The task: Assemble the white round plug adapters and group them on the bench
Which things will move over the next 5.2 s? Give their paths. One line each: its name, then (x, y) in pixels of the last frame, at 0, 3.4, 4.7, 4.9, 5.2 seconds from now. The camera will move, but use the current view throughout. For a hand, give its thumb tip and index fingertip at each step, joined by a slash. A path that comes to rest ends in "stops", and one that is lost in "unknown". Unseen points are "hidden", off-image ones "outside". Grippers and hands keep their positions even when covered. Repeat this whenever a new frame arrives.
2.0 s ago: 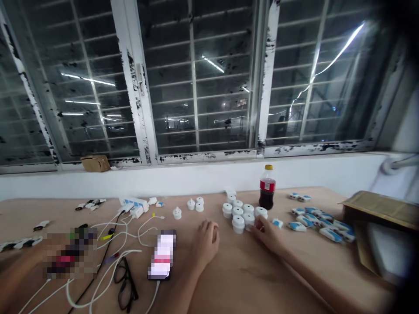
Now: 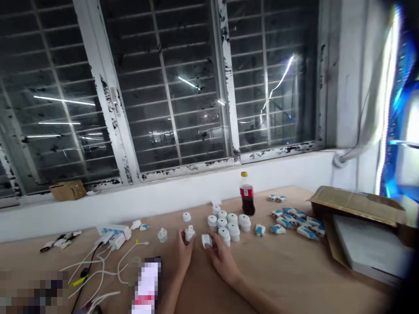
white round adapter base: (189, 234) (205, 260) (213, 233) stops
white round adapter cap: (206, 241) (209, 254) (212, 228) stops
left hand: (192, 233)/(189, 233) (207, 273)/(209, 251) (207, 241)/(211, 236) unknown
right hand: (207, 243)/(204, 233) (211, 249)/(212, 257) (208, 239)/(204, 239) (199, 224)/(198, 224) (187, 220)/(185, 217)

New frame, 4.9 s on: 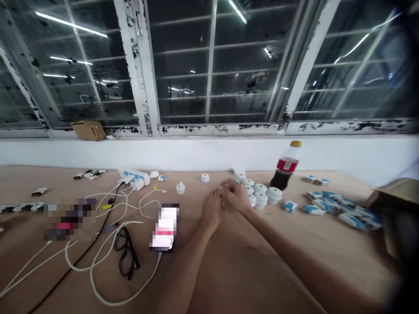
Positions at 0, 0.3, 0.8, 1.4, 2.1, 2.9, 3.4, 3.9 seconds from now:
white round adapter base: (181, 188) (180, 187) (180, 188) (197, 189) (219, 217) (224, 223) (225, 219) (227, 222)
white round adapter cap: (205, 177) (205, 177) (205, 177) (209, 187) (235, 218) (233, 224) (234, 217) (235, 221)
right hand: (223, 186)/(219, 186) (206, 180)/(204, 177) (216, 186)/(212, 182) (209, 189)/(205, 184) (237, 220)/(231, 210) (234, 229)/(226, 218) (237, 218)/(230, 216) (236, 226)/(229, 217)

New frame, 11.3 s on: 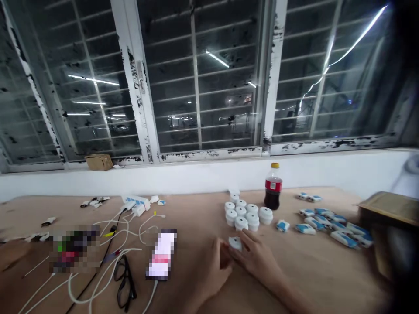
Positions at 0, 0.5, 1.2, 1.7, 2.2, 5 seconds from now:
white round adapter base: (234, 247) (234, 232) (231, 231) (231, 231) (231, 231) (225, 247)
white round adapter cap: (235, 242) (234, 227) (231, 223) (231, 223) (231, 223) (230, 246)
left hand: (234, 264)/(230, 250) (232, 273)/(237, 266) (221, 277)/(228, 259) (221, 279)/(227, 255) (224, 281)/(228, 255) (229, 257)/(235, 250)
right hand: (232, 245)/(233, 243) (234, 246)/(227, 239) (247, 278)/(237, 254) (250, 284)/(239, 255) (251, 285)/(239, 255) (222, 249)/(224, 248)

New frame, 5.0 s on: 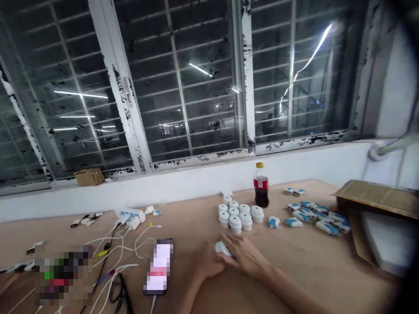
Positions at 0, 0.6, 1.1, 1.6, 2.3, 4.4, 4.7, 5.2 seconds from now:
white round adapter base: (221, 249) (221, 247) (216, 242) (215, 237) hidden (192, 219) stops
white round adapter cap: (225, 248) (224, 246) (230, 239) (221, 237) (207, 220) (199, 216) stops
white round adapter base: (236, 228) (236, 228) (236, 228) (236, 228) (235, 228) hidden (216, 243) (205, 237)
white round adapter cap: (235, 222) (235, 222) (235, 222) (235, 222) (234, 223) (230, 245) (235, 242) (217, 234)
right hand: (218, 252)/(220, 250) (220, 251)/(215, 243) (230, 244)/(223, 237) (232, 247)/(220, 229) (235, 237)/(228, 220) (234, 248)/(227, 241) (234, 245)/(229, 237) (225, 245)/(219, 242)

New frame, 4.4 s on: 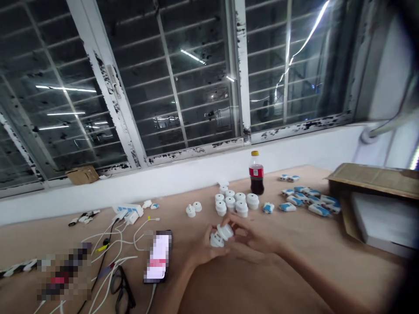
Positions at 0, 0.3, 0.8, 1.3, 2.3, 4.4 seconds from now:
white round adapter cap: (221, 206) (221, 206) (221, 206) (221, 206) (218, 215) (217, 222)
white round adapter base: hidden (213, 231) (201, 226) (194, 218) stops
white round adapter cap: (225, 232) (231, 229) (213, 222) (202, 212) stops
right hand: (230, 235)/(223, 228) (231, 232)/(225, 224) (221, 232)/(216, 230) (211, 226)/(204, 220) (217, 220)/(213, 212) (221, 225)/(212, 217)

